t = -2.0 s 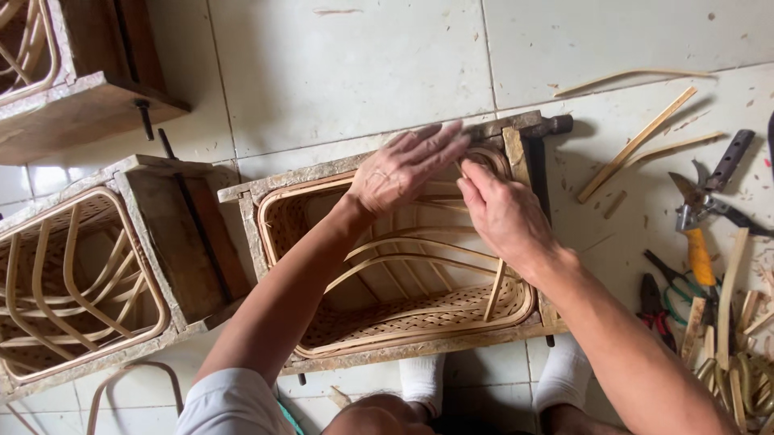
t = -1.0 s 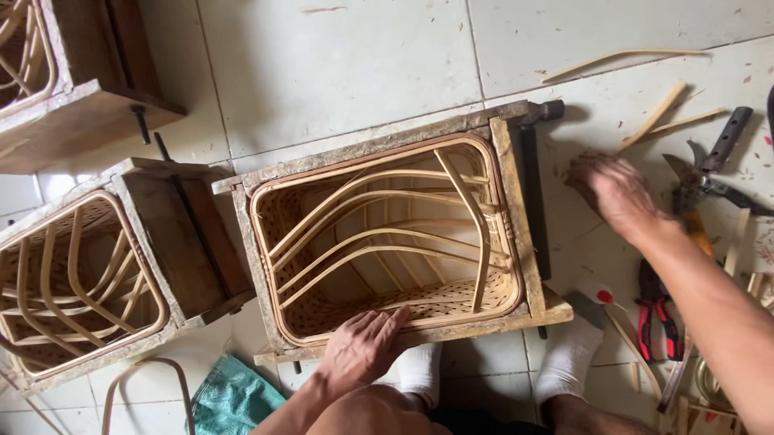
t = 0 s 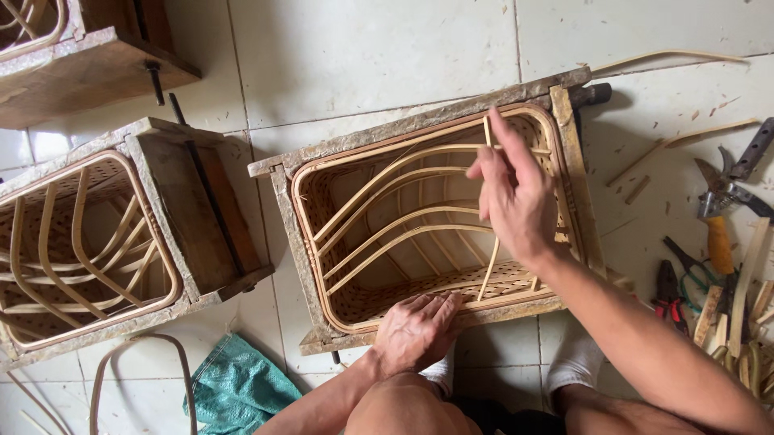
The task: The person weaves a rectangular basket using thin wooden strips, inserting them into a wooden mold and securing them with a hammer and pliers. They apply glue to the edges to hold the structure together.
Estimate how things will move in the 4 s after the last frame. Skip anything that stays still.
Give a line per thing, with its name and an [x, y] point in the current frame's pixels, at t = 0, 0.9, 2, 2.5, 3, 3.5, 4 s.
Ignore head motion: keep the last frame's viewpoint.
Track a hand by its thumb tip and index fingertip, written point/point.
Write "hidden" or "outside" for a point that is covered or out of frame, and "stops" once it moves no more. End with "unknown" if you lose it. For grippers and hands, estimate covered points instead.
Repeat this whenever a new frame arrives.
thin bamboo strip: [497, 205] [493, 225] [469, 216] stops
left hand: [457, 331]/[457, 293] [425, 160]/[447, 120] [517, 256]/[529, 229] [546, 290]/[561, 276] [551, 291]/[559, 277] [534, 262]/[542, 256] [405, 353]/[398, 300]
right hand: [493, 148]/[495, 115] [466, 172]/[460, 150] [535, 236]/[516, 246] [553, 259]/[533, 265] [570, 269]/[536, 291] [550, 249]/[538, 284] [651, 191]/[642, 171]

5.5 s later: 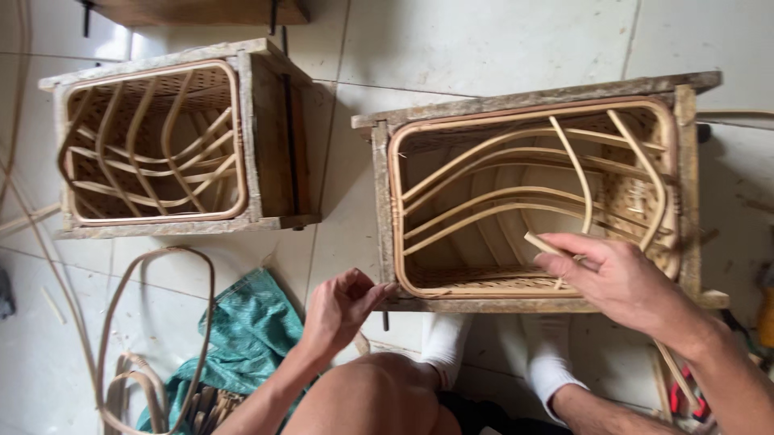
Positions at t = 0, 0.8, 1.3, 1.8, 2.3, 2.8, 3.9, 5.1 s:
red-handled pliers: [685, 389] [685, 389] [685, 389] [760, 321] [473, 284] [464, 290] [455, 290] [654, 386]
flat bent bamboo strip: [605, 284] hidden hidden hidden hidden hidden hidden [579, 355]
left hand: [390, 290]/[371, 301] [385, 273]/[373, 257] [406, 272]/[388, 237] [399, 277]/[385, 242] [410, 281]/[391, 241] [417, 290]/[391, 243] [406, 283]/[387, 245] [453, 320]/[459, 283]
right hand: [552, 261]/[548, 238] [667, 381]/[710, 378] [654, 355]/[674, 353] [692, 354]/[684, 313] [528, 307]/[489, 283] [506, 300]/[487, 286] [488, 304]/[485, 285] [577, 351]/[594, 347]

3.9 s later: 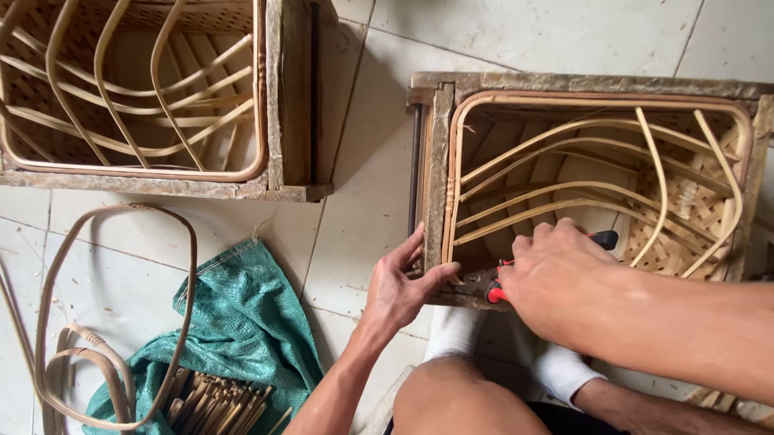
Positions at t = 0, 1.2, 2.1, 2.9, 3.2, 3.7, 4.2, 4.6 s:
red-handled pliers: [496, 283] [636, 376] stops
flat bent bamboo strip: hidden [564, 346] [742, 266] [597, 357] outside [570, 196] [558, 192] [549, 206]
left hand: [452, 271]/[421, 226] [493, 313]/[507, 277] [475, 309]/[481, 279] [483, 308]/[488, 271] [473, 307]/[477, 279] [465, 303]/[471, 277] [465, 301]/[469, 275] [472, 146]/[504, 104]
right hand: [546, 304]/[536, 282] [560, 342]/[574, 339] [697, 225]/[710, 185] [586, 353]/[591, 350] [760, 279]/outside [565, 148]/[574, 112] [549, 150]/[559, 112] [528, 153]/[531, 122]

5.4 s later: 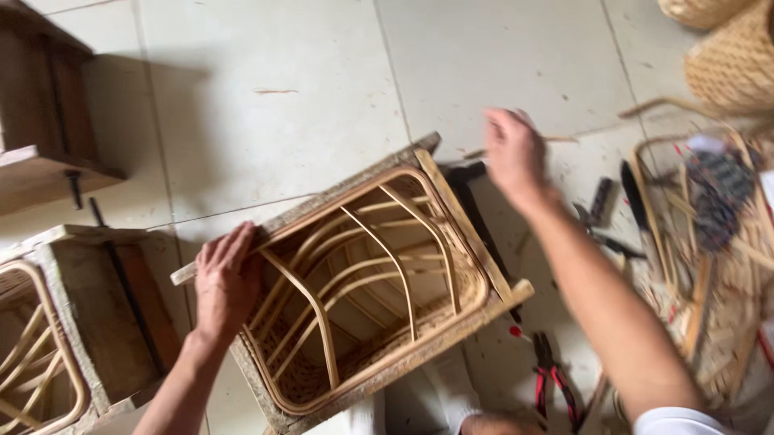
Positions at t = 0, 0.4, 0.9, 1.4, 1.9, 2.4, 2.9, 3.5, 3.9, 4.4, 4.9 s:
hammer: [473, 215] [473, 215] [473, 215] [473, 215] [473, 215] [473, 215] [473, 215] [473, 215] [473, 215] [472, 237] [502, 292]
red-handled pliers: [548, 372] [548, 372] hidden hidden hidden hidden [530, 370] [531, 383] [543, 379] stops
long curved bamboo strip: [514, 143] [540, 143] [364, 267] [354, 283] [372, 287] [367, 288] [342, 294] stops
left hand: [254, 252]/[248, 221] [254, 265]/[232, 228] [259, 254]/[235, 222] [236, 274]/[247, 228] [324, 216]/[317, 205] [318, 218]/[312, 202] [321, 434]/[313, 410] [326, 412]/[343, 381] [312, 417]/[296, 392] [306, 423]/[319, 394] [300, 434]/[310, 400]
right hand: [482, 146]/[478, 136] [530, 128]/[537, 143] [363, 227]/[352, 197] [350, 245]/[338, 221] [349, 249]/[342, 229] [350, 262]/[351, 240] [536, 381]/[553, 360] [549, 397]/[559, 386] [529, 394]/[558, 368] [466, 213]/[481, 200] [550, 269]/[552, 270]

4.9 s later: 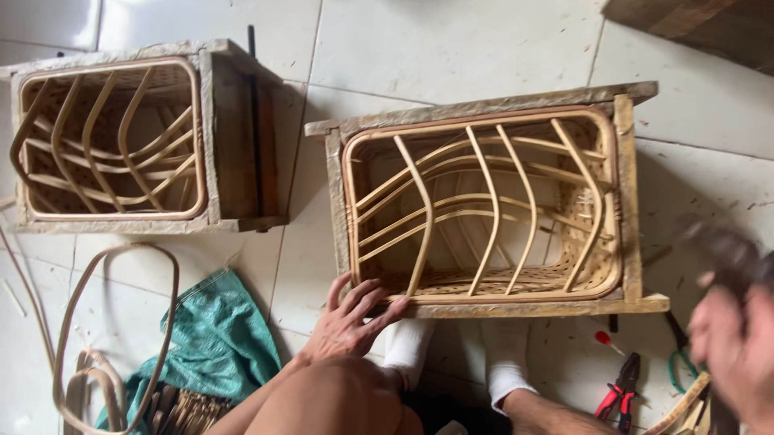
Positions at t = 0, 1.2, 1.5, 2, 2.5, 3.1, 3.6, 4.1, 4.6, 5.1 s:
hammer: [738, 278] [410, 345] [343, 272] [446, 168] [370, 170] [596, 159] [673, 163] [695, 306] [704, 304] [634, 385]
left hand: [380, 316]/[408, 292] [314, 267]/[349, 251] [304, 269]/[342, 252] [291, 140]/[306, 129] [275, 137]/[313, 125] [450, 83]/[418, 133] [437, 84]/[405, 132] [386, 324]/[403, 293] [377, 317]/[412, 300] [380, 321]/[417, 303]
right hand: [695, 293]/[693, 295] [454, 358]/[430, 313] [368, 276]/[349, 240] [452, 163]/[442, 160] [386, 180]/[370, 153] [580, 144]/[571, 131] [644, 139]/[623, 134] [664, 285]/[660, 260] [665, 284]/[652, 262] [617, 376]/[620, 356]

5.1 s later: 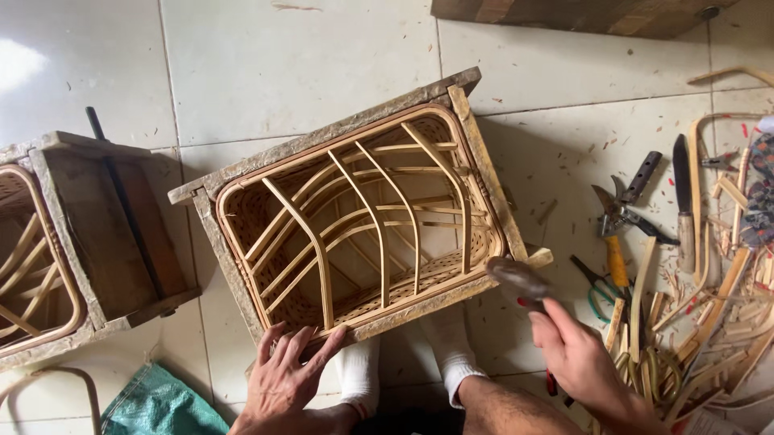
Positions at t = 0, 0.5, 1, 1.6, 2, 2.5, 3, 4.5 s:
hammer: [550, 329] [502, 353] [534, 377] [503, 351] stops
small glue bottle with red cap: [524, 302] [524, 302] [524, 302] [540, 325] [411, 226] [270, 176] [242, 177] [379, 126]
left hand: [315, 357]/[339, 328] [333, 356]/[320, 320] [330, 344]/[310, 315] [313, 359]/[276, 324] [255, 211]/[171, 173] [249, 208]/[151, 182] stops
right hand: [538, 325]/[538, 305] [498, 349]/[493, 315] [524, 334]/[539, 320] [528, 309]/[542, 301] [450, 244]/[454, 203] [327, 185]/[310, 155] [303, 178]/[289, 152] [420, 137]/[412, 105]

